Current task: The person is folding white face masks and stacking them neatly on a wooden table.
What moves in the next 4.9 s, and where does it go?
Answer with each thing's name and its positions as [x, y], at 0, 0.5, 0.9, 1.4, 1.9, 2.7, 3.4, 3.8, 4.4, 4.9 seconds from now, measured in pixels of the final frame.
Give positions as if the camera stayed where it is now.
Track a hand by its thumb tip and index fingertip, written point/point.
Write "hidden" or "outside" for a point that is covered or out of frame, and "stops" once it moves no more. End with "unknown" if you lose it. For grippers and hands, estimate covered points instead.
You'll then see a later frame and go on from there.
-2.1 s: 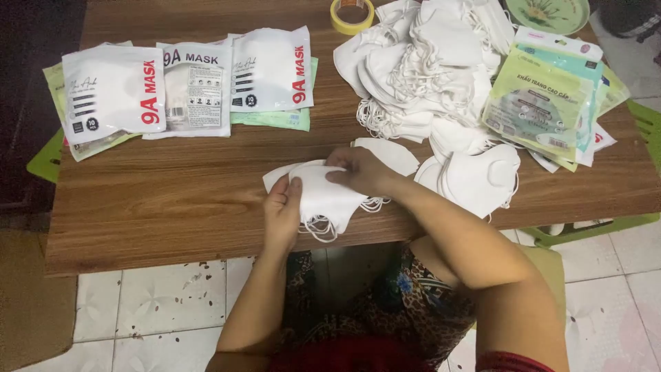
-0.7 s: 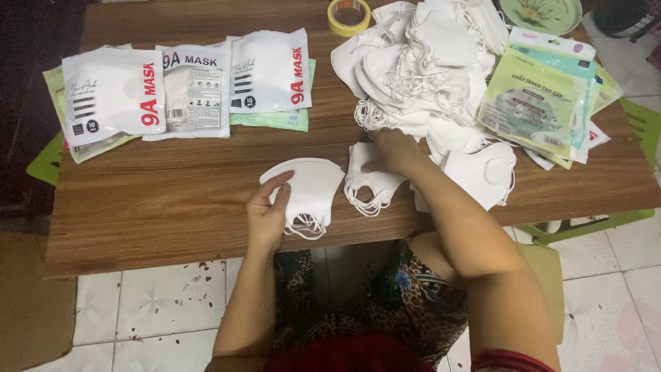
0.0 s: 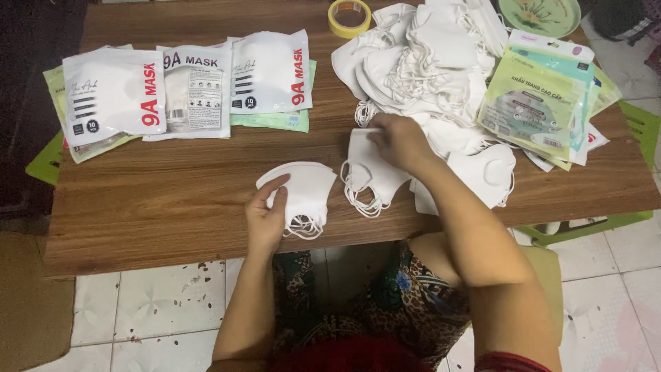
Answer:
white folded face mask: [374, 165] [337, 204] [319, 197] [309, 195] [309, 195] [307, 194] [304, 193] [298, 193] hidden hidden
white folded face mask: hidden [387, 169] [387, 169] [387, 169] [378, 178] [372, 180] [364, 169] [335, 187] [328, 204] [321, 195]
left hand: [283, 188]/[286, 177] [305, 188]/[308, 184] [286, 183]/[288, 181] [279, 184]/[284, 182] [277, 185]/[281, 184] [278, 183]/[282, 182] [272, 184]/[276, 183] [279, 184]/[283, 183] [300, 185]/[310, 186] [288, 183]/[294, 182]
right hand: [374, 136]/[369, 128] [326, 182]/[326, 172] [338, 166]/[336, 159] [370, 173]/[370, 144] [370, 171]/[370, 144] [370, 174]/[371, 148] [373, 139]/[368, 130] [350, 162]/[347, 160] [326, 184]/[330, 182] [336, 164]/[336, 164]

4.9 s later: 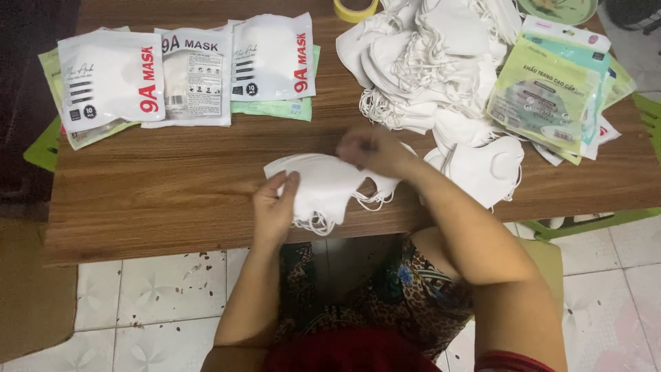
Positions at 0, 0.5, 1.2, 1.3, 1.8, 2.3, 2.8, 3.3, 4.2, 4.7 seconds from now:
stack of white face masks: [308, 187] [306, 186] [303, 178] [303, 178] [304, 176] [288, 176] [288, 176] [288, 176] [326, 168] [327, 168]
white folded face mask: [324, 186] [312, 184] [308, 177] [308, 178] [309, 174] hidden hidden hidden hidden hidden
white folded face mask: hidden [376, 168] [374, 168] [374, 169] [373, 172] [348, 191] [352, 192] [338, 184] [336, 166] [333, 165]
left hand: [290, 172]/[296, 171] [279, 173]/[284, 172] [278, 162]/[284, 160] [283, 163]/[285, 160] [282, 170]/[288, 165] [318, 169]/[324, 165] [324, 171]/[329, 168] [316, 176]/[315, 153] [317, 161]/[318, 148] [316, 160]/[317, 148]
right hand: [339, 154]/[339, 153] [373, 165]/[382, 144] [379, 162]/[378, 140] [377, 156]/[376, 138] [366, 150]/[364, 147] [340, 171]/[344, 168] [339, 173]/[339, 167] [339, 170]/[337, 161] [384, 167]/[394, 137] [396, 156]/[392, 138]

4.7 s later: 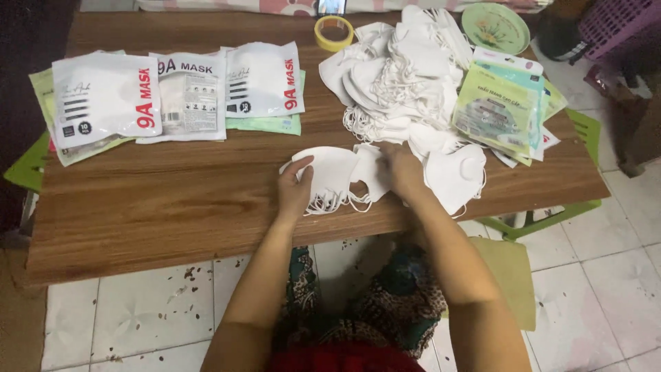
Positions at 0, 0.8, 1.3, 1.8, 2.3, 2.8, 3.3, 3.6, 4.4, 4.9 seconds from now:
stack of white face masks: [322, 176] [320, 174] [326, 177] [314, 177] [311, 175] [307, 184] [377, 157] stops
bundle of white face masks: [372, 170] [372, 164] [373, 169] [357, 190] [265, 200] [255, 194] [314, 191] [313, 189] [309, 194] [309, 196]
white folded face mask: hidden hidden hidden hidden hidden hidden hidden [375, 162] [320, 197] [316, 198]
left hand: [312, 169]/[312, 158] [310, 167]/[312, 157] [312, 172]/[315, 161] [302, 174]/[306, 169] [237, 189]/[239, 188] [225, 179]/[230, 178] [292, 175]/[295, 176] [288, 175]/[295, 175] [286, 178]/[296, 180] [296, 182]/[299, 182]
right hand: [382, 163]/[378, 148] [381, 150]/[378, 138] [385, 150]/[385, 148] [362, 162]/[363, 155] [317, 164]/[325, 151] [303, 190]/[308, 165] [383, 164]/[392, 136] [383, 164]/[391, 146] [333, 184]/[335, 185] [323, 185]/[326, 182]

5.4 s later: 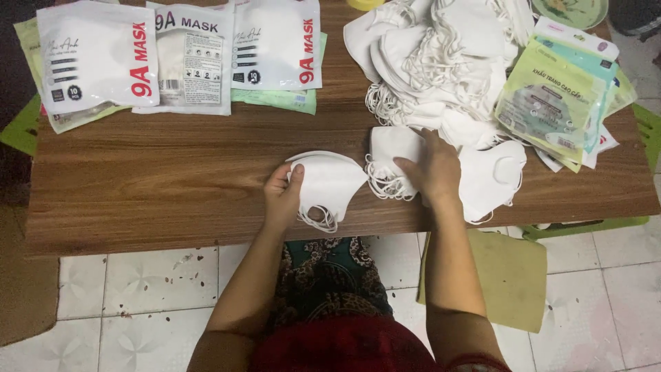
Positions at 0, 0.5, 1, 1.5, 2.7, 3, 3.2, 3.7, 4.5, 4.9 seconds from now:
bundle of white face masks: [327, 185] [325, 183] [319, 190] [321, 189] [319, 188] [315, 184] [312, 184] [327, 195] [316, 176] [315, 177]
white folded face mask: [397, 154] [395, 153] [341, 186] [324, 189] [331, 196] [338, 195] [360, 190] [331, 199] [324, 176] [321, 177]
left hand: [299, 167]/[304, 167] [309, 178]/[308, 167] [302, 175]/[311, 174] [310, 176]/[311, 175] [302, 175]/[310, 180] [292, 172]/[302, 180] [293, 172]/[306, 180] [319, 184]/[316, 185] [299, 173]/[297, 163] [299, 174]/[297, 163]
right hand: [398, 160]/[425, 131] [409, 154]/[418, 140] [350, 181]/[360, 166] [341, 176]/[346, 164] [334, 191]/[346, 171] [361, 192]/[366, 169] [378, 182]/[384, 163] [338, 185]/[345, 164] [393, 160]/[417, 132] [391, 165]/[416, 132]

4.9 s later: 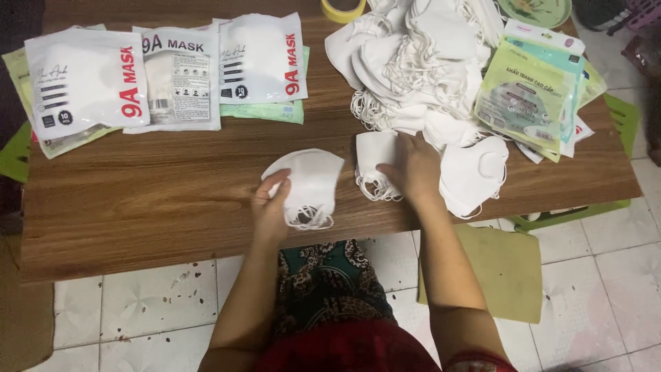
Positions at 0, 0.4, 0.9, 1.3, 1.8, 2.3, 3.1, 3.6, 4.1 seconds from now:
bundle of white face masks: [307, 183] [317, 190] [317, 191] [314, 194] [317, 194] [317, 194] [317, 194] [312, 196] [318, 197]
white folded face mask: [312, 182] [323, 189] [324, 191] hidden hidden hidden hidden hidden hidden
white folded face mask: [381, 157] [381, 156] [391, 141] [326, 193] [324, 195] [324, 196] [323, 196] hidden hidden
white folded face mask: hidden hidden hidden [391, 158] [391, 158] [391, 158] [389, 157] [367, 177] [325, 197]
left hand: [290, 181]/[288, 171] [303, 185]/[307, 178] [304, 185]/[308, 178] [291, 180]/[303, 182] [299, 180]/[303, 178] [298, 180]/[303, 180] [301, 179]/[304, 179] [295, 179]/[303, 181] [299, 182]/[302, 184]
right hand: [380, 167]/[400, 133] [394, 159]/[402, 136] [414, 148]/[414, 139] [337, 183]/[340, 172] [390, 159]/[406, 135] [388, 167]/[406, 135] [390, 168]/[407, 143] [376, 166]/[383, 154] [362, 166]/[369, 148]

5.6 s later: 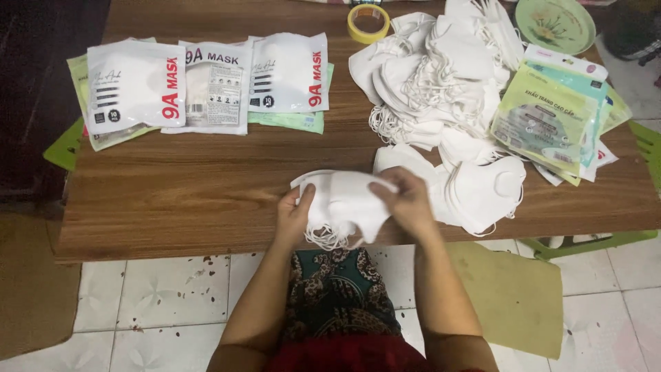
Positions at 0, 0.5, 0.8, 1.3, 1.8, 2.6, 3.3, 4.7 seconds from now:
bundle of white face masks: [326, 206] [304, 206] [306, 226] [305, 206] [308, 208] [302, 226] [307, 188] [308, 194]
white folded face mask: [356, 203] [309, 202] hidden hidden hidden hidden hidden hidden
left hand: [313, 185]/[320, 187] [288, 193]/[282, 183] [298, 208]/[292, 188] [276, 188]/[305, 200] [275, 201]/[284, 185] [282, 232]/[294, 181] [296, 176]/[303, 173] [293, 180]/[302, 175]
right hand: [366, 190]/[374, 179] [351, 201]/[334, 178] [319, 222]/[315, 207] [308, 217]/[317, 187] [315, 217]/[322, 196] [309, 242]/[313, 231] [347, 183]/[336, 178] [336, 196]/[336, 178]

